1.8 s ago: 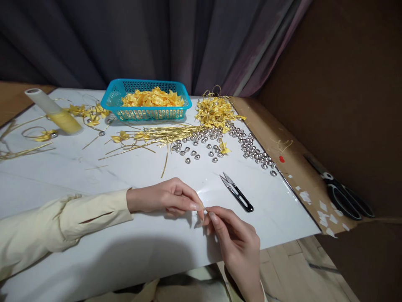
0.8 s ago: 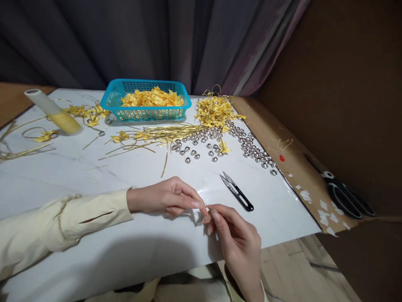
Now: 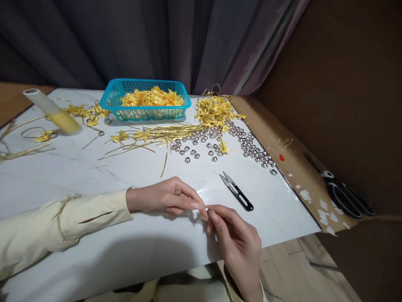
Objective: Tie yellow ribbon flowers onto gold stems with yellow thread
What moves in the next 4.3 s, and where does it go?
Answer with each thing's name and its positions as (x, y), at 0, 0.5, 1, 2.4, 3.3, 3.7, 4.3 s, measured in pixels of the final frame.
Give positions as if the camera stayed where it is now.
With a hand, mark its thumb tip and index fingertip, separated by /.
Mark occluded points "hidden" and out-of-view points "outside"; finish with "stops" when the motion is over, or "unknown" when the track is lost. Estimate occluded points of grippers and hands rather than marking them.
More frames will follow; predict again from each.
right hand: (215, 213)/(206, 216) (214, 213)/(206, 218) (214, 213)/(205, 218) (213, 213)/(204, 218) (211, 215)/(201, 218) stops

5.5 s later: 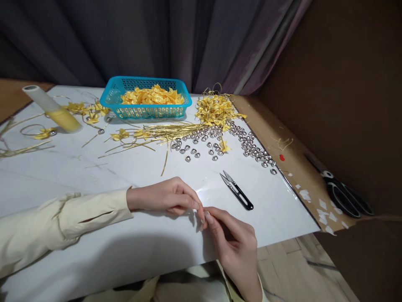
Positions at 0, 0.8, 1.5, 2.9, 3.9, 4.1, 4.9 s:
right hand: (211, 216)/(200, 221) (209, 216)/(200, 224) (208, 217)/(199, 224) (207, 217)/(200, 228) stops

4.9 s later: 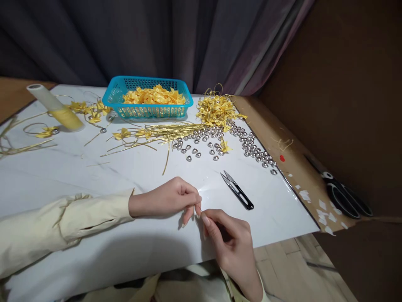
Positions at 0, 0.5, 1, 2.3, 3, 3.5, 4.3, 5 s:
sewing needle: (200, 215) (200, 214) (199, 215) (198, 212) (198, 209) (192, 210) (141, 177) (67, 157)
thin yellow thread strand: hidden hidden (201, 209) (199, 208) (201, 205) (194, 199) (99, 158) hidden
left hand: (200, 201)/(199, 218) (205, 209)/(197, 220) (205, 202)/(199, 212) (202, 203)/(194, 213) (205, 200)/(202, 212) (203, 181)/(202, 188) (12, 113)/(41, 131) outside
right hand: (206, 218)/(200, 229) (206, 217)/(199, 228) (206, 218)/(200, 229) (205, 215)/(202, 231) (203, 213)/(198, 226) (199, 208)/(198, 224) (151, 180)/(148, 191) (64, 154)/(84, 170)

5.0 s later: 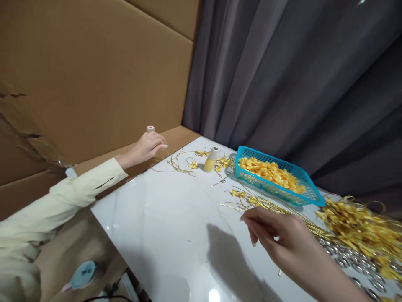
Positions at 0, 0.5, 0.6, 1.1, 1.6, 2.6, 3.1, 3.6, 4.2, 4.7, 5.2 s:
yellow thread spool with red-marked top: (151, 134) (151, 134) (151, 134) (151, 139) (154, 141) (163, 144) (200, 194) (192, 193) (186, 187) stops
sewing needle: (241, 218) (223, 203) (223, 201) (220, 201) (218, 201) (238, 198) hidden hidden outside outside outside
left hand: (166, 144)/(165, 149) (163, 137)/(161, 141) (164, 137)/(162, 141) (163, 141)/(162, 145) (157, 140)/(165, 144) (173, 138)/(169, 137) (208, 191)/(207, 189) (206, 190)/(202, 186) (320, 288)/(305, 263) outside outside
right hand: (247, 219)/(245, 236) (229, 203)/(228, 218) (230, 202)/(229, 216) (227, 200)/(227, 215) (228, 202)/(224, 213) (248, 202)/(245, 216) unknown

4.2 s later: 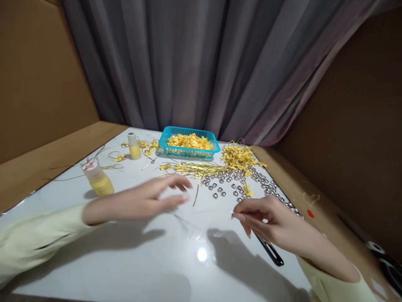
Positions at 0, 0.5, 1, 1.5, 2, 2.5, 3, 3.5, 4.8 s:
sewing needle: (232, 215) (228, 223) (235, 214) (230, 213) (218, 213) hidden hidden hidden hidden
thin yellow thread strand: hidden (224, 224) (213, 212) (200, 212) (187, 215) (168, 211) (150, 200) (144, 197) (146, 204)
left hand: (180, 194)/(185, 187) (226, 224)/(218, 236) (195, 212)/(184, 228) (172, 211)/(157, 224) (160, 208)/(150, 217) (159, 206)/(146, 216) (149, 200)/(139, 211) unknown
right hand: (235, 215)/(240, 231) (247, 223)/(241, 237) (239, 215)/(241, 223) (233, 212)/(238, 221) (222, 215)/(227, 218) (191, 211)/(191, 194) (144, 202)/(159, 214) (145, 196)/(157, 211) (132, 223)/(155, 233)

